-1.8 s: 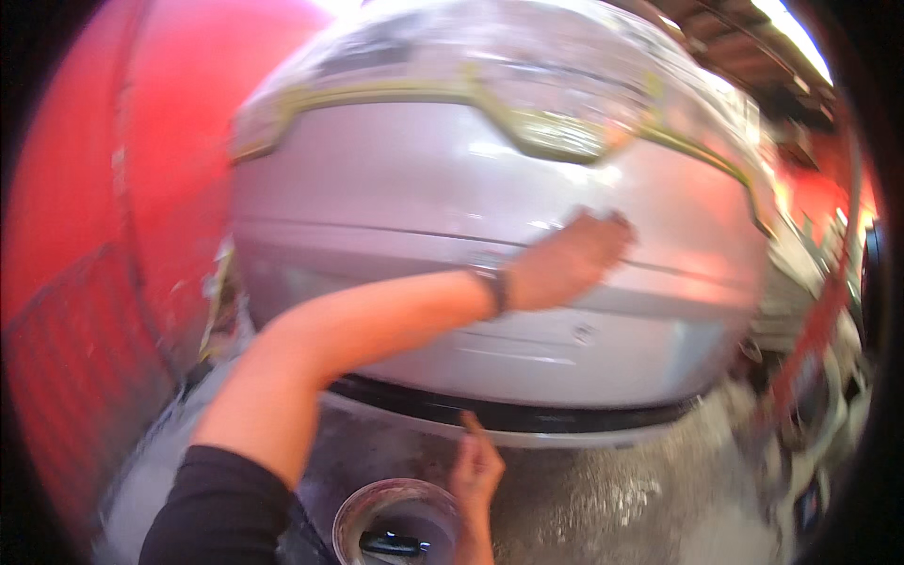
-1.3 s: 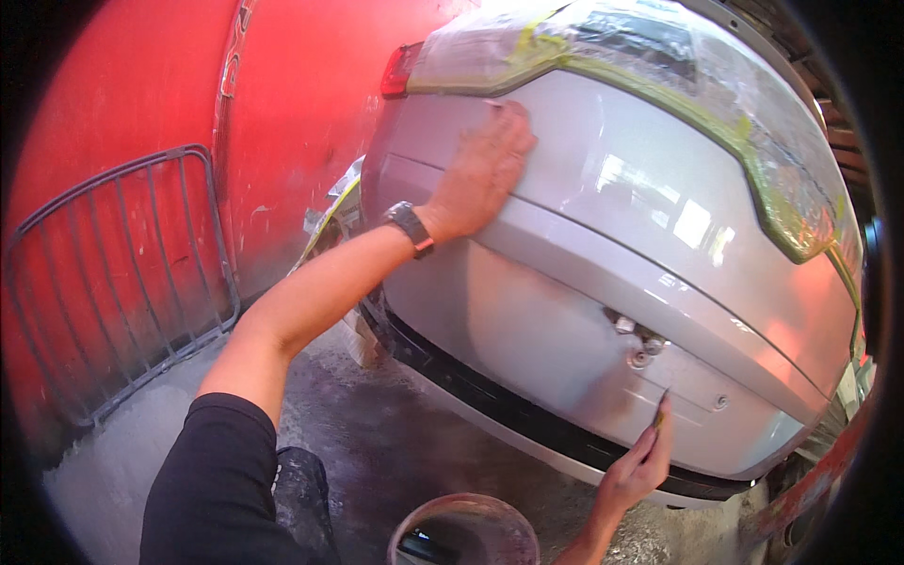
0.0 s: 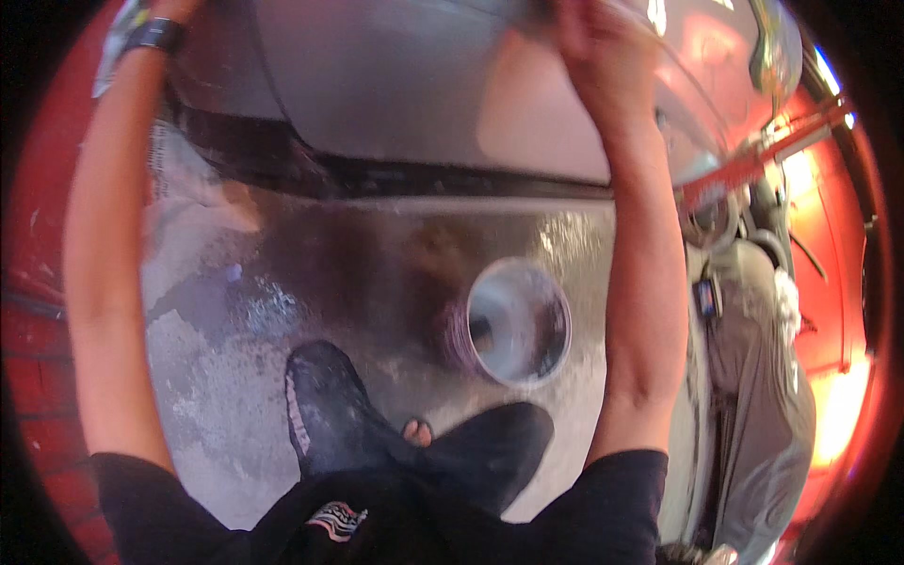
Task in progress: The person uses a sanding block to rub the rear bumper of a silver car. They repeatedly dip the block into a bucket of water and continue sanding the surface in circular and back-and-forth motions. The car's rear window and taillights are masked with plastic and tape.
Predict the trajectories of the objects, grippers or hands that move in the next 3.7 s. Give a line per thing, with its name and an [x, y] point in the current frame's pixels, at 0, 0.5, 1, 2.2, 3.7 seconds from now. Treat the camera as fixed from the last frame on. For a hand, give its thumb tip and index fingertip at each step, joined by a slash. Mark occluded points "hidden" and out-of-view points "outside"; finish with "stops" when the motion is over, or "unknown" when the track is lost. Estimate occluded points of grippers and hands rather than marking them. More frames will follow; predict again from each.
dark sanding block with yellow edge: hidden [474, 351] hidden [670, 27] outside
right hand: outside [483, 311]/[482, 308] [430, 347]/[435, 327] [613, 49]/[619, 3] outside

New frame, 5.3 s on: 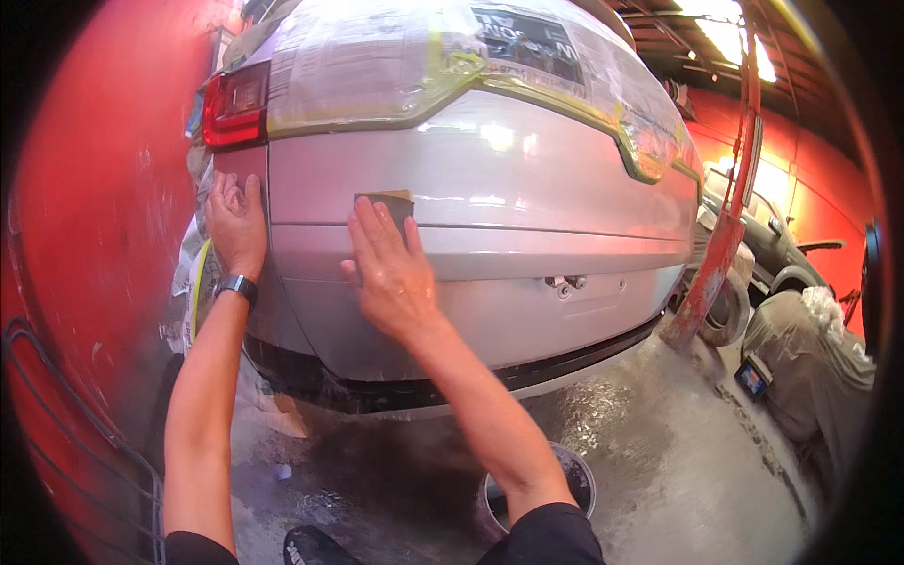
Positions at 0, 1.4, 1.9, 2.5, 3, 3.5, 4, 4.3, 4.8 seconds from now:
dark sanding block with yellow edge: [386, 210] [514, 123] [428, 141] [427, 140] [370, 138] [350, 139] [346, 142] [337, 139] [343, 148]
pink cloth: [232, 195] [245, 186] [245, 185] [252, 181] [252, 184] [250, 185] [253, 180] stops
left hand: [253, 180]/[222, 171] [273, 173]/[232, 162] [278, 172]/[235, 163] [283, 169]/[237, 161] [283, 169]/[236, 162] [286, 172]/[235, 164] [273, 171]/[235, 161] stops
right hand: [410, 233]/[426, 186] [446, 144]/[474, 106] [411, 194]/[404, 148] [393, 184]/[392, 142] [341, 185]/[339, 145] [322, 184]/[322, 143] [306, 184]/[312, 142] [301, 186]/[304, 143] [319, 197]/[305, 155]

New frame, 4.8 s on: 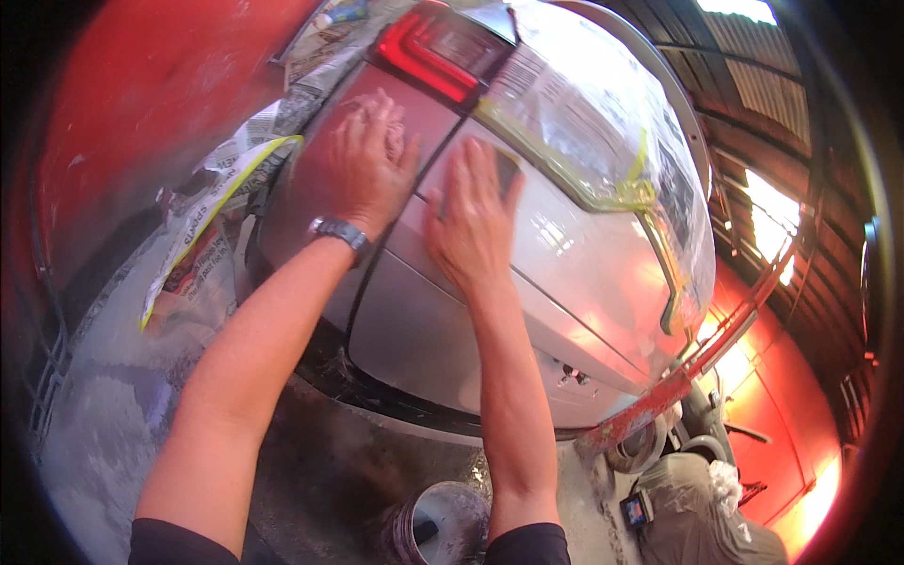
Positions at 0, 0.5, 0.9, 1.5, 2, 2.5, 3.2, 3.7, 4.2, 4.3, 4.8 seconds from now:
dark sanding block with yellow edge: [500, 171] [483, 175] [499, 166] [506, 181] [463, 196] [503, 150] [559, 251] [529, 238] [503, 173] [480, 149] [536, 184]
pink cloth: [390, 130] [381, 125] [390, 132] [394, 128] [393, 127] [395, 129] [391, 128] [382, 123] [377, 130] stops
left hand: [414, 136]/[387, 96] [408, 130]/[382, 89] [414, 136]/[389, 98] [414, 135]/[389, 94] [407, 134]/[388, 97] [406, 132]/[387, 95] [403, 132]/[388, 95] [396, 119]/[377, 91] [396, 123]/[376, 96] [387, 117]/[369, 95] [387, 121]/[368, 96]
right hand: [443, 192]/[461, 147] [435, 208]/[463, 158] [432, 199]/[459, 156] [445, 207]/[466, 161] [410, 221]/[431, 171] [435, 179]/[458, 133] [534, 283]/[544, 249] [481, 265]/[489, 234] [438, 195]/[463, 158] [434, 180]/[453, 142] [469, 187]/[496, 153]

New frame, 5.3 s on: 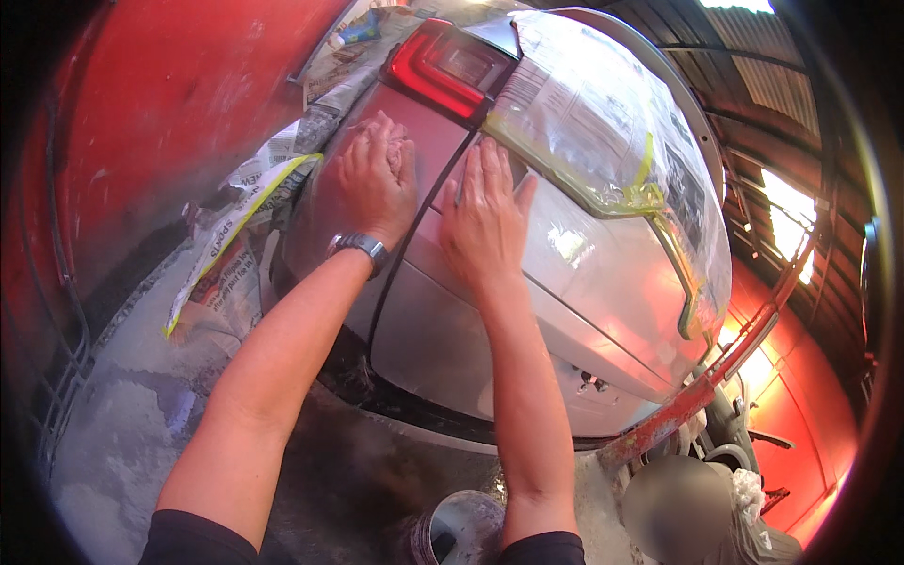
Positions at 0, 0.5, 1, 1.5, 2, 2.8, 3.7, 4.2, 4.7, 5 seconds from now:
dark sanding block with yellow edge: [514, 169] [491, 202] [499, 185] [513, 249] [588, 298] [558, 231] [584, 247] [569, 222] [616, 292] hidden
pink cloth: [397, 150] [394, 147] [371, 143] [359, 137] [359, 132] [358, 136] [378, 144] [375, 144] [384, 147] [351, 181]
left hand: [409, 143]/[387, 118] [403, 139]/[382, 115] [389, 135]/[373, 113] [378, 134]/[364, 114] [381, 130]/[365, 110] [376, 134]/[364, 112] [397, 141]/[380, 119] [392, 143]/[375, 116] [393, 143]/[380, 118] [379, 184]/[391, 150]
right hand: [451, 190]/[477, 153] [437, 231]/[454, 191] [441, 213]/[469, 168] [473, 277]/[502, 242] [544, 313]/[575, 286] [502, 254]/[539, 215] [537, 241]/[572, 216] [523, 243]/[535, 200] [602, 305]/[622, 281] [502, 514]/[510, 499]

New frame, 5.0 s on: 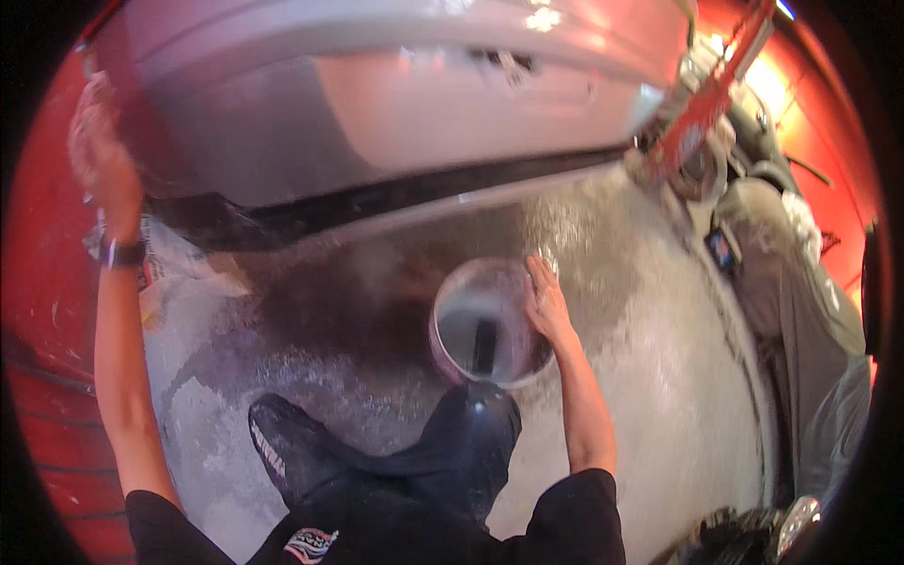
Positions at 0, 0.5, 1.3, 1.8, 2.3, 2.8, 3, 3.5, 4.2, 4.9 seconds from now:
pink cloth: [88, 130] [262, 212] [463, 303] outside outside outside outside outside outside [153, 22]
left hand: [97, 110]/[103, 77] [468, 346]/[464, 340] [490, 301]/[485, 305] outside outside outside [528, 19]/outside outside outside [183, 43]/[156, 10]
right hand: [527, 282]/[529, 259] [531, 321]/[541, 304] [526, 317]/[526, 305] [520, 322]/[522, 314] [509, 325]/[518, 312] [520, 326]/[523, 313] [521, 326]/[527, 313] [520, 337]/[523, 322] [528, 332]/[531, 318] [476, 330]/[475, 317]

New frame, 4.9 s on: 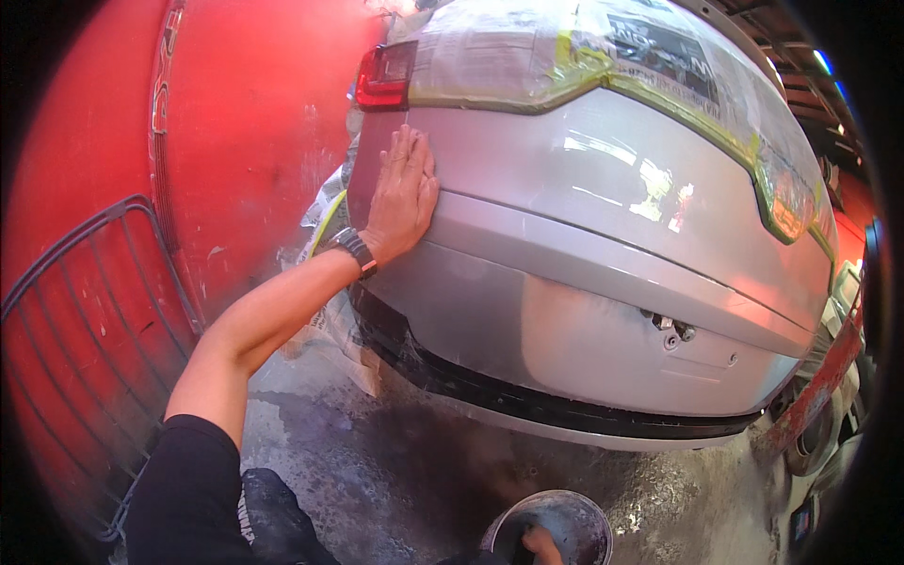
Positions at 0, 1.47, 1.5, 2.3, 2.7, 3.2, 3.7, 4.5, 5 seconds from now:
dark sanding block with yellow edge: hidden [646, 231] [639, 231] [534, 181] [505, 169] [480, 162] [458, 130] [580, 142] [644, 161]
pink cloth: [415, 143] [389, 154] [391, 155] hidden hidden hidden hidden hidden hidden
left hand: [432, 180]/[420, 133] [401, 161]/[388, 121] [402, 160]/[389, 120] [382, 121]/[364, 115] [388, 121]/[370, 117] [395, 120]/[372, 113] [397, 125]/[373, 117] [386, 126]/[365, 119] [393, 126]/[374, 118]
right hand: [526, 543]/[533, 533] [592, 268]/[595, 218] [609, 276]/[615, 226] [513, 233]/[506, 194] [484, 219]/[480, 185] [468, 219]/[448, 174] [437, 175]/[435, 137] [551, 189]/[551, 138] [609, 187]/[623, 150]

